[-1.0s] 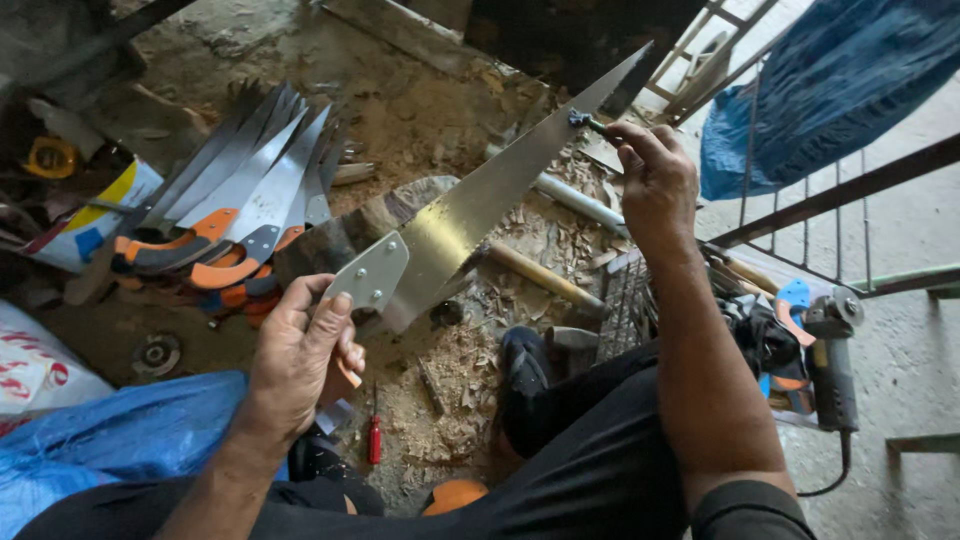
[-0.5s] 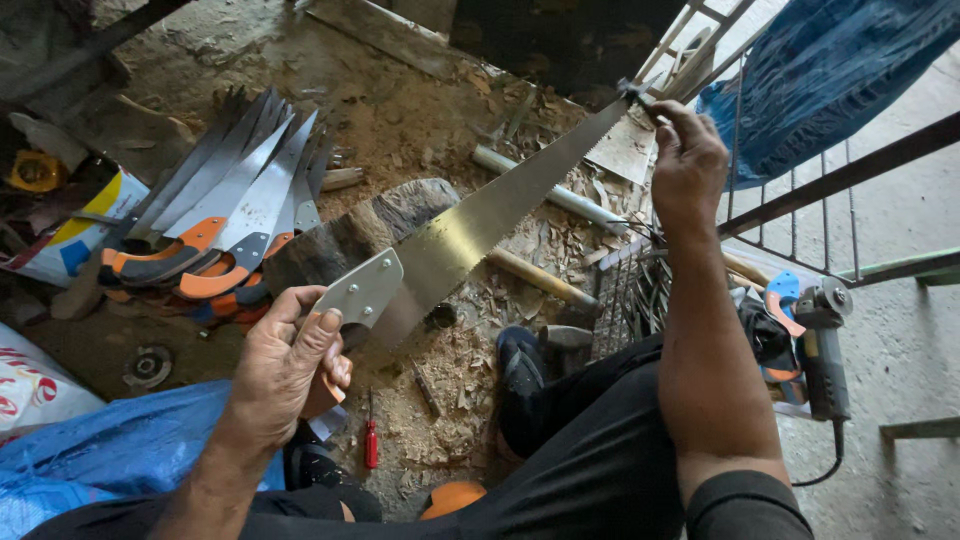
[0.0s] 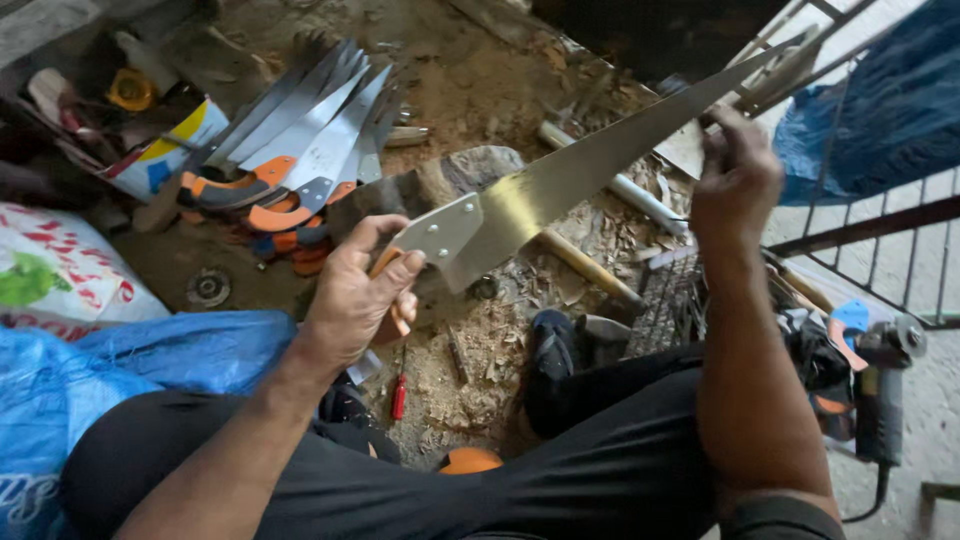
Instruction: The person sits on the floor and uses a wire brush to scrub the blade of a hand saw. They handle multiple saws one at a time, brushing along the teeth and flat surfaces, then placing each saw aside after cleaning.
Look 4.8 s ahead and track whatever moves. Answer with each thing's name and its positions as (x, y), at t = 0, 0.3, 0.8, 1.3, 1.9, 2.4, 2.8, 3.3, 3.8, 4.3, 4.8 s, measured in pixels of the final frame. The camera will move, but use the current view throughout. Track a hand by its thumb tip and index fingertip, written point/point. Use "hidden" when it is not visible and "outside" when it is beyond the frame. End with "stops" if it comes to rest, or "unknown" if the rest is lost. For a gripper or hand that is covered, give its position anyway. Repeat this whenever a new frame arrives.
hand saw with grey and orange handle: (540, 195) (533, 191) (511, 179) (518, 179) (532, 218) (460, 140) (460, 140) (507, 166) (526, 183) (519, 204) (551, 202)
small dark wire brush: (708, 126) (759, 118) (564, 171) (535, 194) (816, 111) (629, 181) (459, 244) (627, 116) (692, 122) (669, 148) (891, 79)
left hand: (417, 259)/(416, 236) (413, 262)/(411, 234) (417, 256)/(414, 233) (437, 276)/(413, 256) (406, 286)/(387, 259) (374, 218)/(372, 204) (377, 222)/(376, 211) (390, 243)/(388, 235) (393, 257)/(380, 245) (392, 261)/(383, 249) (406, 266)/(392, 245)
right hand: (716, 145)/(715, 118) (777, 139)/(778, 129) (581, 186)/(568, 189) (563, 205)/(549, 191) (833, 130)/(833, 121) (565, 181)/(552, 192) (493, 256)/(478, 239) (646, 138)/(643, 118) (712, 140)/(708, 123) (689, 159)/(681, 143) (877, 104)/(900, 89)

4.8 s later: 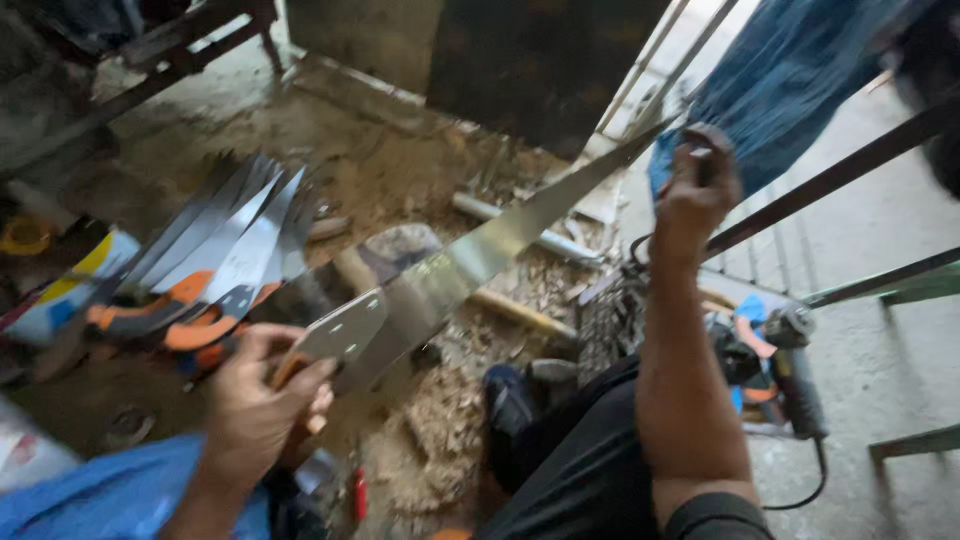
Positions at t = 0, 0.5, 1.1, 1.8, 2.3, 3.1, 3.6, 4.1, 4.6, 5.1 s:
hand saw with grey and orange handle: (450, 276) (341, 215) (311, 223) (359, 217) (395, 247) (399, 252) (388, 256) (387, 262) (387, 266) (390, 273)
small dark wire brush: (687, 132) (654, 130) (562, 159) (413, 273) (483, 219) (430, 276) (415, 260) (365, 279) (363, 300) (485, 214)
left hand: (324, 365)/(308, 347) (293, 335)/(300, 340) (326, 360)/(340, 360) (338, 349)/(308, 351) (349, 368)/(319, 362) (349, 360)/(318, 352) (353, 352)/(318, 338) (358, 355)/(325, 333) (352, 353)/(324, 340) (360, 362)/(328, 348)
right hand: (685, 151)/(695, 138) (642, 153)/(651, 146) (570, 183)/(578, 162) (440, 282)/(420, 267) (508, 224)/(496, 219) (462, 281)/(449, 275) (446, 274)/(418, 263) (397, 299)/(379, 282) (404, 313)/(383, 295) (504, 237)/(495, 215)

